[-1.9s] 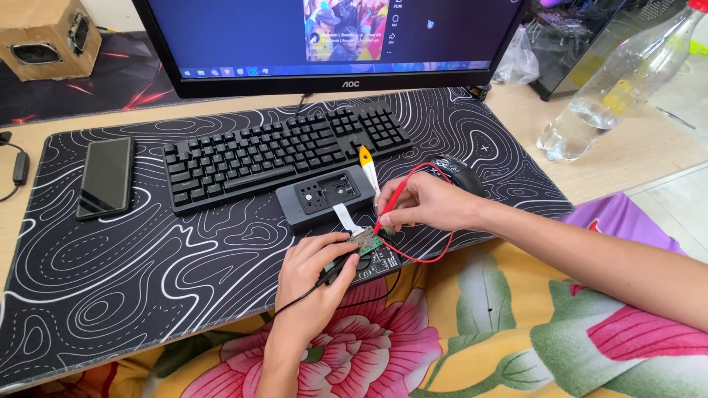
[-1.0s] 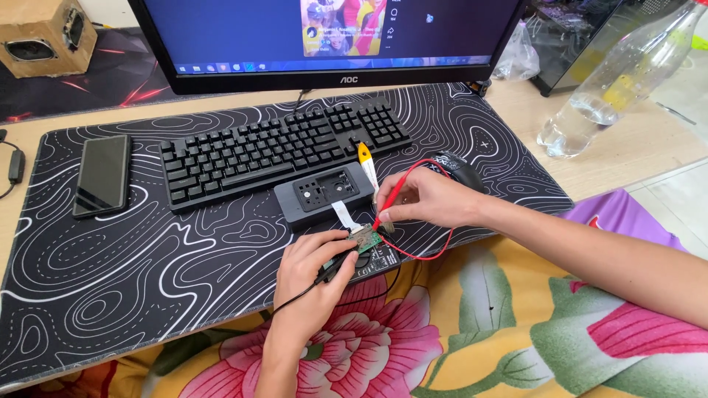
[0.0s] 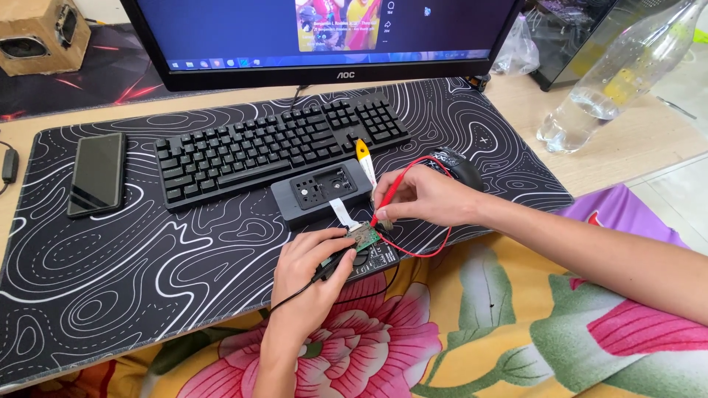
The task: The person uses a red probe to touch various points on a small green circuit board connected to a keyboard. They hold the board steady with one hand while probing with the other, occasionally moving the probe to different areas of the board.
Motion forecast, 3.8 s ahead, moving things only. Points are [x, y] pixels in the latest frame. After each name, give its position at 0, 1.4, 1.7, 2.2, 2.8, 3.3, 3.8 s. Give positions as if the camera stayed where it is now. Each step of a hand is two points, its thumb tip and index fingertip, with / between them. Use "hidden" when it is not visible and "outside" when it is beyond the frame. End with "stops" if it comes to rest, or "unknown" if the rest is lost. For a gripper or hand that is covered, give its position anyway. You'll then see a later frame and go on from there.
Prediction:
red test probe: [386, 200] [437, 149] [448, 141] [446, 147] [447, 148] [449, 144] [438, 145]
black patterned computer mouse: [458, 169] hidden [450, 165] [449, 168] [449, 169] [449, 167] [443, 169]
right hand: [376, 219]/[379, 214] [409, 157]/[398, 161] [433, 174]/[432, 148] [441, 172]/[431, 158] [443, 175]/[434, 160] [443, 177]/[435, 157] [433, 180]/[424, 158]

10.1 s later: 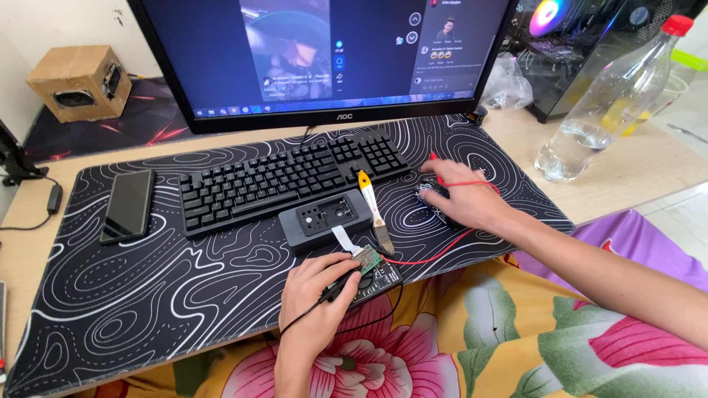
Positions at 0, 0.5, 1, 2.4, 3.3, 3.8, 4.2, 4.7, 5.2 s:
red test probe: [437, 169] [395, 229] [385, 234] [384, 232] [380, 235] [382, 233] stops
right hand: [422, 193]/[422, 171] [398, 235]/[385, 244] [374, 242]/[365, 252] [370, 241]/[367, 253] [368, 240]/[362, 254] [370, 238]/[365, 251] [371, 236]/[367, 251] [371, 237]/[367, 253] [373, 235]/[372, 249]

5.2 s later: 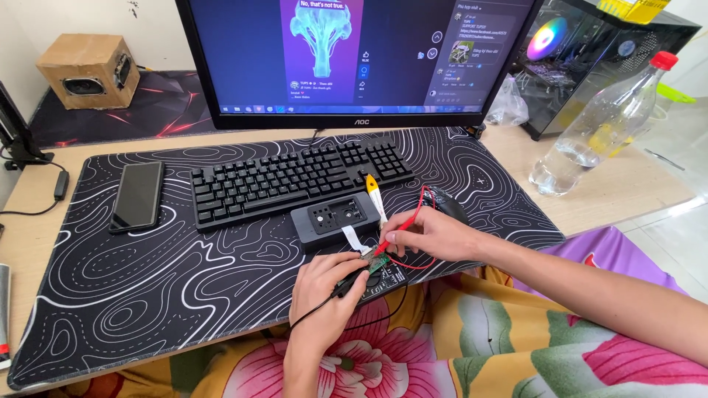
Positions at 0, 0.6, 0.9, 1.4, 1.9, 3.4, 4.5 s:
red test probe: [396, 234] [395, 234] [394, 234] [394, 234] [393, 233] [395, 224] [380, 227]

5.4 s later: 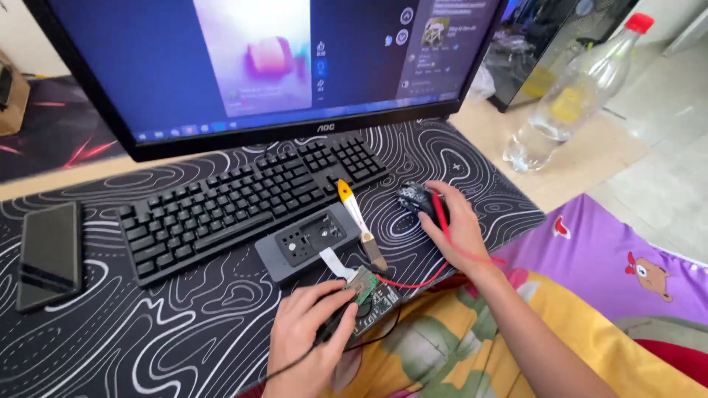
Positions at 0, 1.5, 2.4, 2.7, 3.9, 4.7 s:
red test probe: [441, 216] [432, 285] [432, 285] [447, 281] [367, 253] [408, 255]
black test probe: [332, 323] [336, 321] [337, 320] [337, 322] [334, 320] [331, 308]
right hand: [421, 213]/[427, 186] [420, 215]/[417, 197] [434, 204]/[434, 185] [487, 279]/[449, 290] [365, 251]/[361, 255] [375, 255]/[371, 256]

